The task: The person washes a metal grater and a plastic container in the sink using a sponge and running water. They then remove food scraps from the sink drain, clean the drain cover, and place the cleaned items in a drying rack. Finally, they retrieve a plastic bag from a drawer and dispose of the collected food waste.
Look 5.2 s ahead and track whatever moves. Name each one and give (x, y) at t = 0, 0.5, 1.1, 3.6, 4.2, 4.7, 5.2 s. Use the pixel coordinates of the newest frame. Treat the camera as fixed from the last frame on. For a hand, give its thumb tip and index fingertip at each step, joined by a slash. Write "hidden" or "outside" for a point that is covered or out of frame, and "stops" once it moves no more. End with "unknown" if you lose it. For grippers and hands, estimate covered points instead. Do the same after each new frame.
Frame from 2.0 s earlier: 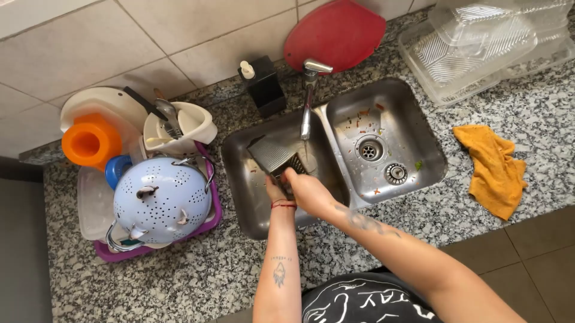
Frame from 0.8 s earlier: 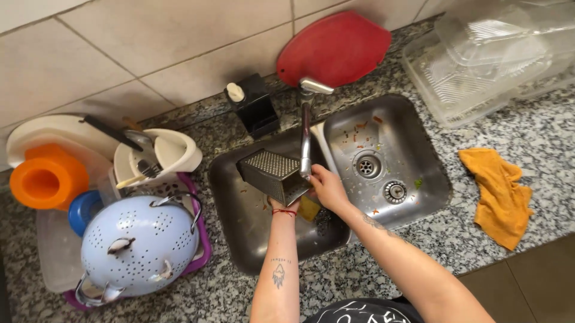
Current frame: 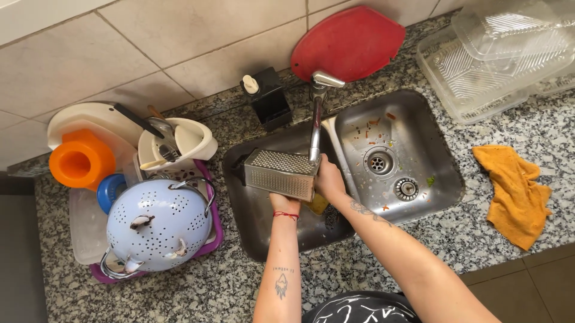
metal box grater: (279, 174) (310, 175) (326, 180) (158, 177) (83, 130) (59, 134) (68, 133)
orange plastic jug: (82, 161) (82, 161) (82, 161) (82, 161) (77, 167) (70, 205) (78, 203)
left hand: (264, 187)/(283, 170) (287, 175)/(310, 176) (298, 186)/(312, 199) (66, 201)/(50, 178) (71, 196)/(58, 182) (39, 236)/(41, 228) (42, 231)/(42, 224)
right hand: (310, 173)/(316, 162) (331, 176)/(340, 172) (346, 185)/(347, 186) (22, 176)/(23, 92) (31, 177)/(12, 103) outside (38, 179)/outside

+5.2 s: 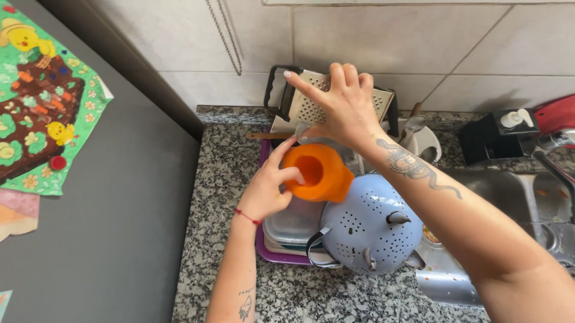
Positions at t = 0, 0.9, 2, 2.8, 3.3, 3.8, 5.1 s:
metal box grater: (334, 100) (317, 126) stops
orange plastic jug: (315, 173) (327, 168) stops
red cutting board: (555, 117) (555, 117) (555, 117) (555, 117) (566, 110) outside (377, 98)
left hand: (289, 190)/(302, 184) (292, 208)/(274, 201) (386, 271)/(389, 277) (542, 227)/(539, 230) (556, 270)/(554, 261) (319, 99)/(306, 91) (388, 155)/(397, 135)
right hand: (309, 137)/(290, 74) (343, 188)/(327, 165) outside outside outside outside (518, 268)/(505, 261)

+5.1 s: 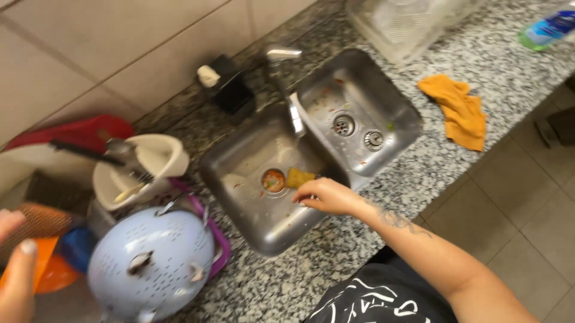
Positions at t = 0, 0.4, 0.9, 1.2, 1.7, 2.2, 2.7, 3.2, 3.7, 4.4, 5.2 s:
round metal sink strainer: (373, 139) (373, 139) (373, 139) (376, 138) (302, 196) (290, 203) (295, 201) stops
left hand: (51, 247)/(45, 220) (299, 219)/(301, 206) (386, 145)/(384, 140) (374, 138)/(372, 136) (300, 204)/(297, 200) (287, 216)/(285, 213) (292, 213)/(290, 211) (291, 211)/(289, 209) stops
right hand: (302, 201)/(294, 201) (400, 170)/(391, 169) (459, 125)/(454, 120) (431, 120)/(422, 115) (335, 91)/(336, 71) (325, 137)/(315, 132) (340, 129)/(327, 124) (364, 160)/(344, 154) (381, 131)/(375, 120) (349, 176)/(354, 178) (283, 162)/(277, 158)

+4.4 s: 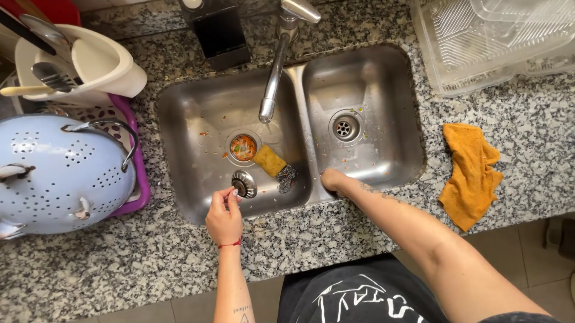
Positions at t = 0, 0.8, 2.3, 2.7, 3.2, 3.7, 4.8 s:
right hand: (323, 183)/(328, 186) (253, 136)/(251, 128) (314, 123)/(320, 106) (328, 127)/(306, 109) (346, 159)/(338, 152) (350, 174)/(349, 170) (305, 140)/(300, 141)

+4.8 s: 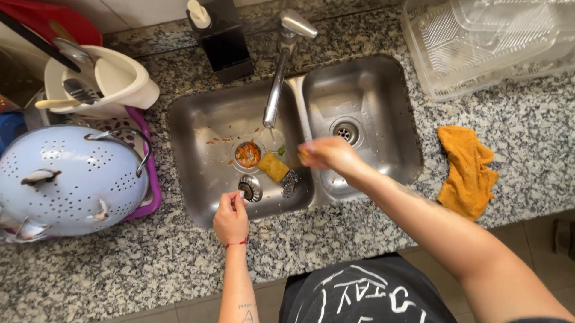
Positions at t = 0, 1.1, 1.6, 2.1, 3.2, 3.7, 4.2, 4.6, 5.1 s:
round metal sink strainer: (250, 188) (250, 187) (251, 187) (267, 137) (253, 132) (255, 131) (259, 131) (274, 140) (259, 139)
left hand: (240, 190)/(239, 195) (241, 191)/(240, 196) (242, 191)/(242, 196) (255, 141)/(257, 136) (260, 139)/(251, 129) (264, 150)/(258, 133) (252, 136)/(247, 130) (265, 129)/(264, 142) (241, 140)/(256, 131)
right hand: (305, 145)/(300, 145) (332, 187)/(330, 185) (294, 145)/(287, 139) (272, 131)/(274, 125) (259, 135)/(262, 129) (266, 135)/(269, 130) (265, 138)/(270, 128) (276, 128)/(286, 141) (269, 135)/(268, 145)

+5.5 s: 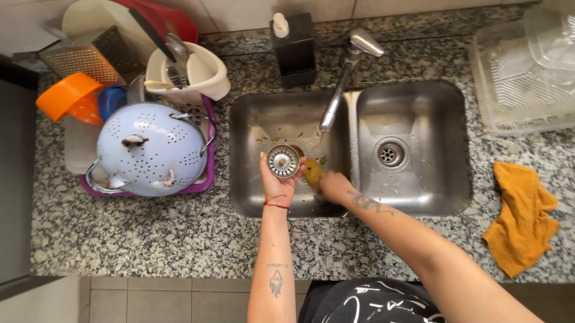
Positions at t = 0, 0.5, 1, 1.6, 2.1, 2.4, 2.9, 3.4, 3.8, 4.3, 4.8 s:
round metal sink strainer: (283, 161) (295, 151) (315, 152) (310, 150) (308, 149) (309, 147) (314, 143) stops
steel wool scrubber: (323, 189) (321, 152) (318, 149) (314, 153) (311, 148) (312, 148) (319, 151) stops
left hand: (263, 150)/(285, 150) (278, 137)/(294, 142) (307, 128)/(319, 137) (304, 130)/(315, 141) (301, 131)/(311, 141) (299, 130)/(306, 137) (303, 132)/(308, 140) (309, 132)/(313, 137) (305, 128)/(312, 130) stops
right hand: (321, 187)/(322, 187) (323, 144)/(321, 142) (317, 135)/(319, 134) (312, 139)/(314, 138) (313, 142)/(316, 141) (313, 142)/(315, 141) (322, 154)/(320, 155) (329, 146)/(326, 149) (327, 145)/(324, 147) (321, 148)/(324, 148) (320, 152)/(320, 153)

